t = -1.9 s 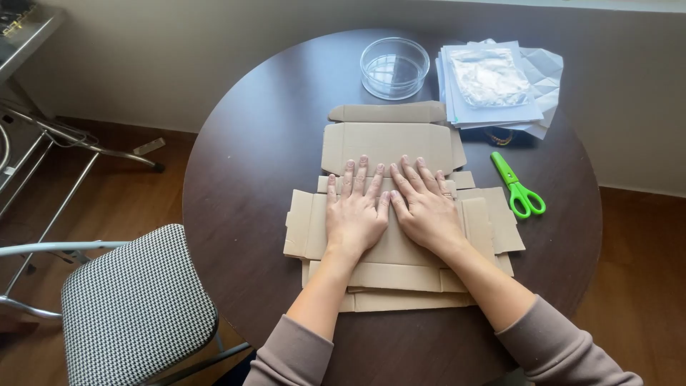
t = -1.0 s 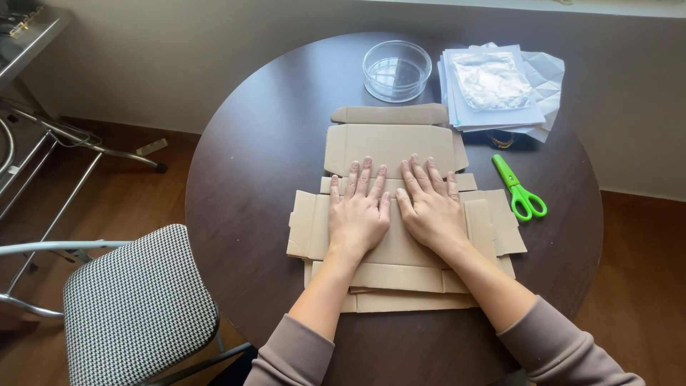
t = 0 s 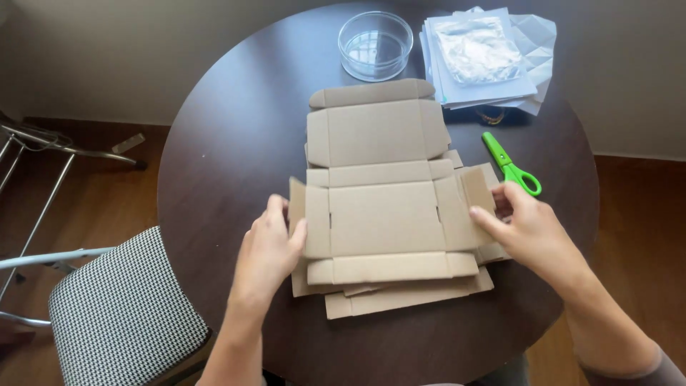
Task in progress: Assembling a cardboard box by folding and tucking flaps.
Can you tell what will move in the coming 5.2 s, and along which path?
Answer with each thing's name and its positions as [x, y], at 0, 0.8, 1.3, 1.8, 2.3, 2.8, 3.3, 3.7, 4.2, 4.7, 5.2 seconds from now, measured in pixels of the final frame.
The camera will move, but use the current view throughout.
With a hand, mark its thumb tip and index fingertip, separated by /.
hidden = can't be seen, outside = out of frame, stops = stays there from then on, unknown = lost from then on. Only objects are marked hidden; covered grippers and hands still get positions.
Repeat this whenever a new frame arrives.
brown cardboard box blank: [382, 187] [369, 115] [358, 118] [431, 97] [455, 69] [472, 51] [460, 55] [504, 44] [435, 221] [417, 231] [404, 153]
stack of flat cardboard blanks: [397, 289] [397, 289] [397, 289] [389, 241] [394, 218] [399, 229] [418, 233] [409, 233] [421, 250] [402, 256] [380, 186]
left hand: [300, 222]/[287, 219] [325, 163]/[314, 141] [308, 159]/[278, 130] [300, 193]/[279, 162] [352, 244]/[280, 208] [339, 241]/[301, 241] [367, 194]/[318, 227] [373, 265]/[362, 260] [402, 285]/[403, 279] [366, 296]/[367, 288] [298, 246]/[254, 183]
right hand: [473, 212]/[483, 208] [463, 163]/[465, 132] [430, 146]/[445, 128] [539, 95]/[553, 90] [567, 93]/[579, 90] [578, 99]/[588, 93] [555, 102]/[562, 101] [601, 103]/[604, 102] [543, 212]/[548, 203] [525, 220]/[523, 215] [531, 152]/[533, 142]

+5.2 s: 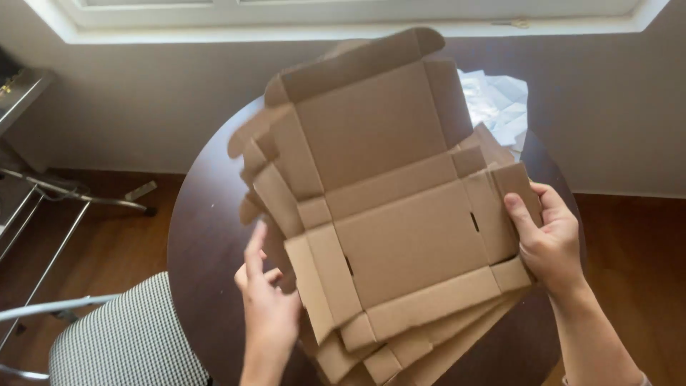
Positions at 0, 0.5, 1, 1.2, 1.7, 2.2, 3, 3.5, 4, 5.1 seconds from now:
brown cardboard box blank: [399, 198] [397, 31] [468, 83] [417, 197] [389, 262] stops
stack of flat cardboard blanks: [375, 231] [356, 57] [315, 91] [315, 91] [315, 91] [353, 89] [350, 79] [358, 50] [358, 93] [358, 93]
left hand: [300, 288]/[261, 229] [287, 26]/[257, 0] [354, 203]/[335, 153] [314, 217]/[312, 189] [306, 169]/[280, 167] [305, 140]/[283, 122] [295, 119]/[269, 112] [303, 95]/[274, 92] [291, 135]/[268, 128] [303, 313]/[280, 286]
right hand: [510, 197]/[513, 189] [489, 24]/[487, 31] [589, 89]/[591, 89] [516, 224]/[514, 229] [468, 248]/[483, 223] [411, 113]/[453, 98] [416, 104]/[443, 101] [423, 73]/[449, 66] [459, 157]/[466, 129] [489, 298]/[509, 258]

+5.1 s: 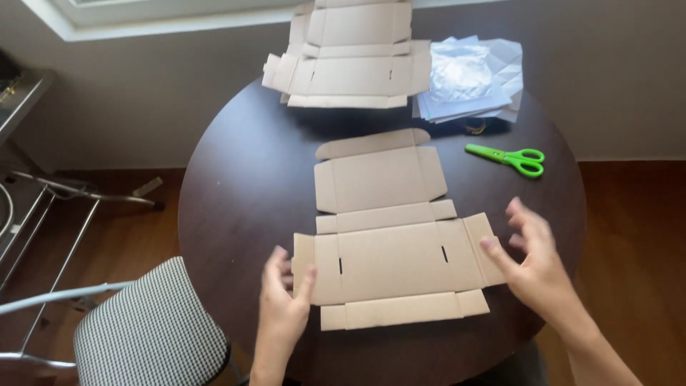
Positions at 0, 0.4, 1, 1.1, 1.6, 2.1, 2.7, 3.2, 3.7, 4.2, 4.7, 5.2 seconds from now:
brown cardboard box blank: [390, 232] [390, 232] [388, 220] [386, 219] [389, 212] [392, 216] [394, 212] [392, 193] [394, 188] [390, 193] [387, 203] [384, 204]
left hand: [309, 269]/[286, 248] [285, 257]/[248, 217] [310, 253]/[312, 236] [319, 251]/[320, 229] [329, 241]/[322, 223] [352, 248]/[336, 234] [346, 244]/[339, 242] [336, 239]/[334, 224] [339, 242]/[330, 224] [354, 246]/[331, 230] [307, 245]/[312, 240] [360, 302]/[349, 271]
right hand: [487, 244]/[506, 206] [480, 242]/[510, 198] [483, 217]/[467, 201] [480, 217]/[462, 201] [470, 214]/[458, 198] [447, 229]/[463, 200] [448, 228]/[459, 200] [457, 221]/[455, 202] [457, 215]/[466, 202] [447, 226]/[459, 199] [482, 218]/[478, 207] [462, 282]/[453, 250]

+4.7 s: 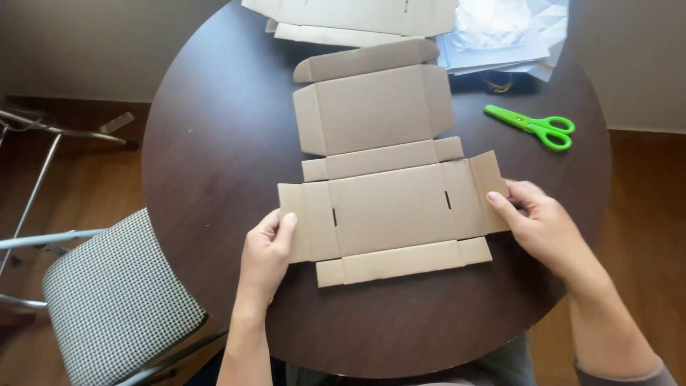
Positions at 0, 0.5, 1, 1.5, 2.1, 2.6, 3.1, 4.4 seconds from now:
brown cardboard box blank: [386, 172] [384, 174] [385, 168] [382, 175] [383, 164] [384, 134] [381, 125] [366, 84]
left hand: [291, 217]/[297, 209] [348, 285]/[339, 250] [340, 248]/[342, 244] [264, 207]/[250, 189] [386, 274]/[391, 237] [353, 214]/[338, 177] [296, 174]/[301, 164] [271, 124]/[275, 105]
right hand: [493, 199]/[489, 184] [461, 267]/[456, 232] [467, 232]/[466, 232] [508, 175]/[508, 167] [478, 179]/[480, 165] [472, 156]/[492, 132] [488, 140]/[469, 140] [468, 96]/[457, 94]

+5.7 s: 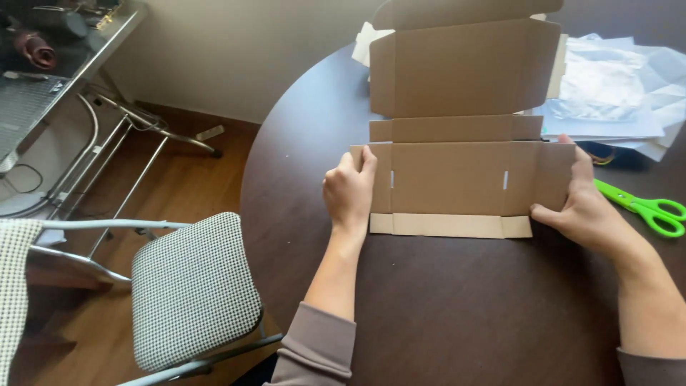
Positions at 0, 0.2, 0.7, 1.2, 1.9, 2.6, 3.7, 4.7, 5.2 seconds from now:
brown cardboard box blank: [456, 134] [459, 129] [461, 127] [461, 130] [464, 153] [463, 155] [462, 158] [458, 167] [457, 167]
left hand: [366, 152]/[354, 176] [368, 170]/[362, 167] [373, 188]/[364, 143] [377, 186]/[374, 163] [385, 173]/[381, 165] [390, 167]/[391, 160] [392, 189]/[382, 178] [402, 198]/[390, 183] [422, 202]/[402, 179]
right hand: [535, 208]/[565, 135] [535, 204]/[573, 133] [539, 192]/[569, 146] [544, 183]/[563, 152] [583, 167]/[560, 148] [546, 180]/[547, 155] [532, 197]/[545, 164] [517, 203]/[539, 168] [501, 199]/[510, 181]

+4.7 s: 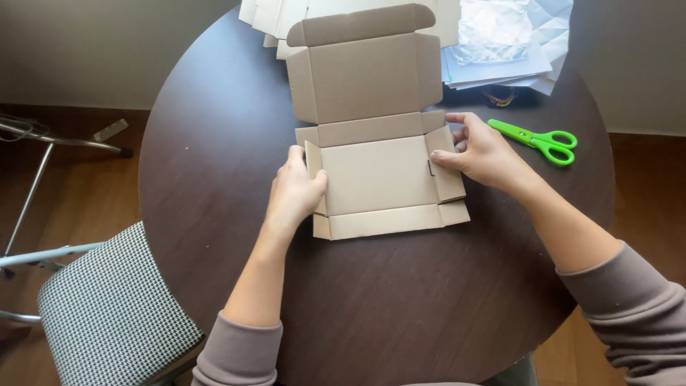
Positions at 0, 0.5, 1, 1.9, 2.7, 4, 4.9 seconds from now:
brown cardboard box blank: [373, 131] [373, 131] [374, 130] [378, 135] [375, 136] [374, 146] [376, 147]
left hand: [322, 174]/[308, 160] [345, 174]/[321, 153] [375, 161]/[327, 151] [320, 168]/[291, 155] [314, 134]/[297, 120] [330, 164]/[322, 129] [306, 149]/[311, 131]
right hand: [435, 159]/[450, 119] [419, 157]/[425, 138] [412, 144]/[419, 139] [448, 141]/[459, 135] [431, 123]/[444, 98] [419, 168]/[443, 113] [458, 138]/[451, 122]

